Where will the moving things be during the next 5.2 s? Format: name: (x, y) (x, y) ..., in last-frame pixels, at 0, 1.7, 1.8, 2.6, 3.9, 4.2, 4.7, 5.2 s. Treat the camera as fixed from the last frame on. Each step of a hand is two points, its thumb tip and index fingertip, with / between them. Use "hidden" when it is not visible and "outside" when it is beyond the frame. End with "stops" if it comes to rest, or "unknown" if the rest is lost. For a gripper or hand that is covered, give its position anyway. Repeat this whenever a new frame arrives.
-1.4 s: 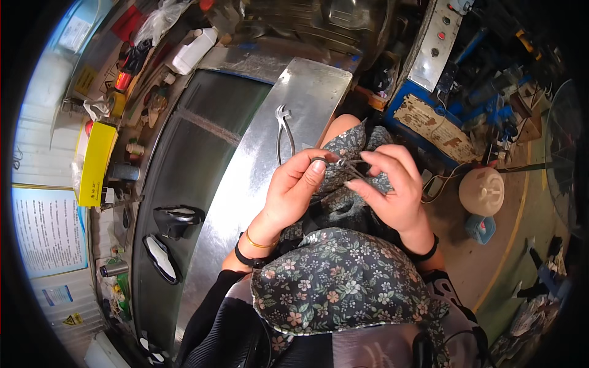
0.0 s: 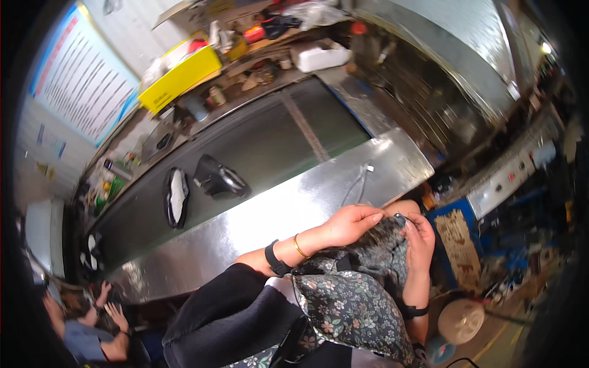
thin black cord: (390, 216) (383, 214) (386, 213) hidden outside outside outside hidden
left hand: (379, 217)/(385, 216) (330, 225)/(333, 231) (330, 224)/(333, 230) (389, 232)/(401, 220) (443, 366)/(438, 367) outside outside (453, 367)/(453, 364)
right hand: (408, 224)/(410, 215) (424, 198)/(418, 199) (429, 200)/(423, 200) (466, 266)/(465, 261) outside outside unknown

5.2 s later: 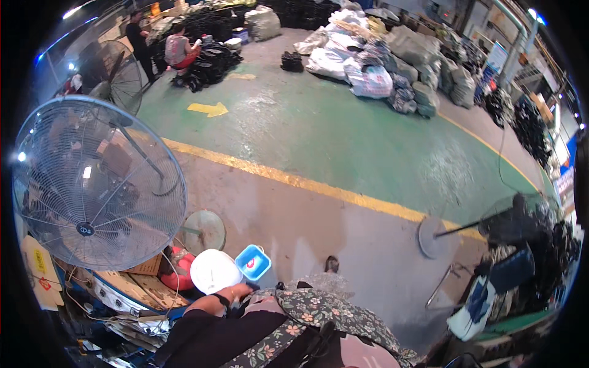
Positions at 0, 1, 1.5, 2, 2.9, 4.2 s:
left hand: (254, 289)/(251, 292) (251, 221)/(250, 226) (227, 132)/(227, 138) (206, 146)/(202, 147) (176, 113)/(176, 117) (127, 96)/(127, 97)
right hand: (350, 288)/(343, 280) (311, 136)/(308, 138) (254, 101)/(253, 106) (235, 84)/(235, 87) (207, 69)/(206, 70) (149, 67)/(151, 68)

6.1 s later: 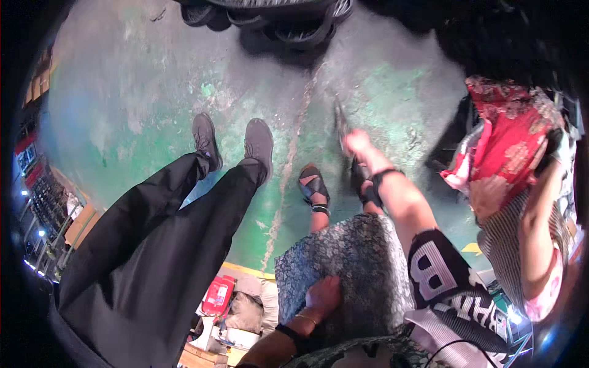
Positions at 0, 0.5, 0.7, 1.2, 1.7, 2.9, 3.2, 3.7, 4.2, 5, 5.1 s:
thin black cord: hidden (336, 298) (357, 365) outside outside (177, 325) (196, 332) outside hidden (424, 367) (419, 363)
large metal scissors: (341, 124) outside outside outside outside (454, 186) hidden hidden hidden hidden hidden
left hand: (334, 291)/(333, 284) (332, 306)/(336, 297) outside/(352, 364) outside outside (184, 337)/(187, 323) (183, 332)/(188, 320) outside/(173, 363) unknown
right hand: (335, 142)/(338, 140) outside outside outside outside (438, 362)/(453, 300) unknown

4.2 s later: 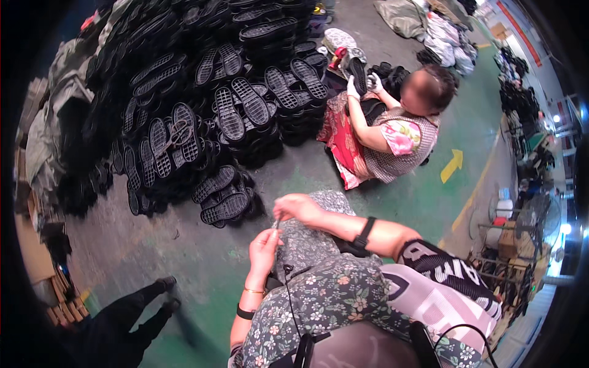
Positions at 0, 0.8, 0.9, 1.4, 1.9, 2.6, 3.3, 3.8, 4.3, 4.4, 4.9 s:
thin black cord: (276, 224) (373, 245) (378, 247) (399, 252) (378, 258) (369, 252) (375, 251) (419, 244) (449, 217) (452, 213) (485, 210)
left hand: (275, 233)/(281, 232) (344, 254)/(343, 253) (353, 256)/(351, 254) (387, 245)/(381, 244) (359, 248)/(355, 244) (355, 239)/(351, 235) (366, 238)/(362, 236) (417, 235)/(413, 233) (445, 204)/(442, 203) (451, 199)/(448, 200) (487, 196)/(484, 196)
right hand: (279, 201)/(275, 209) (411, 217)/(404, 218) (414, 221)/(407, 222) (428, 245)/(421, 244) (406, 247)/(399, 250) (388, 243)/(382, 247) (394, 246)/(388, 249) (431, 247)/(427, 245) (458, 221)/(454, 218) (457, 218)/(453, 216) (487, 219)/(485, 217)

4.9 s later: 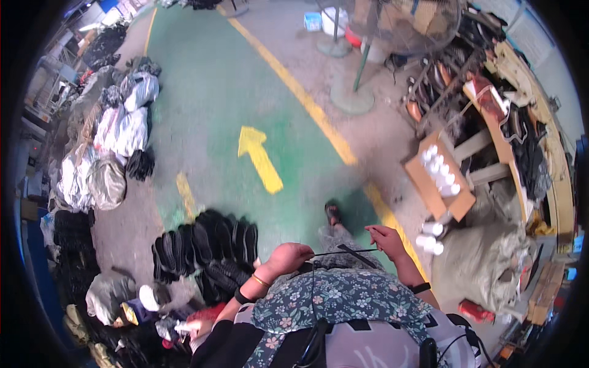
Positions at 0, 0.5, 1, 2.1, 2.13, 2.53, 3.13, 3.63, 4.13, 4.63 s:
thin black cord: (343, 252) (266, 126) (243, 46) outside outside outside outside outside outside outside
left hand: (309, 257)/(309, 255) (243, 154)/(244, 157) (224, 52)/(225, 55) outside outside outside outside outside outside outside
right hand: (368, 232)/(363, 231) (277, 110)/(274, 111) (262, 48)/(262, 51) outside outside outside outside outside outside outside

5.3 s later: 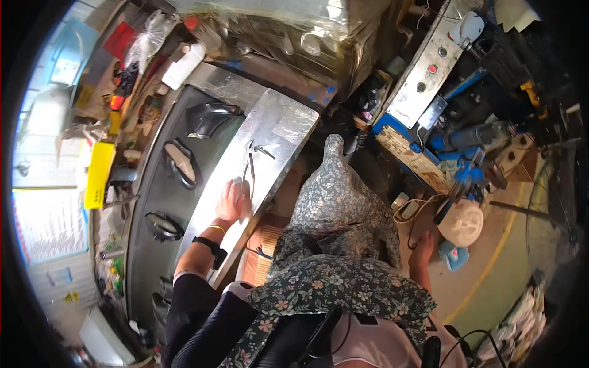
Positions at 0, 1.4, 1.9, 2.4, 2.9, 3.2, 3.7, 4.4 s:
thin black cord: (411, 230) (278, 111) stops
black leather shoe with white underside: (214, 120) (209, 126) (240, 177) (310, 213) (305, 202) (307, 187) (305, 193) (288, 189)
left hand: (243, 199)/(237, 186) (243, 202)/(241, 187) (225, 179)/(230, 173) (295, 154)/(318, 159) (295, 170)/(297, 152) (303, 171)/(296, 139) (305, 170)/(298, 145) (276, 174)/(272, 167)
right hand: (429, 227)/(422, 229) (221, 134)/(227, 120) (263, 210)/(269, 190) (302, 216)/(306, 184) (310, 198)/(319, 174) (329, 180)/(323, 172) (314, 174)/(321, 172) (292, 184)/(312, 164)

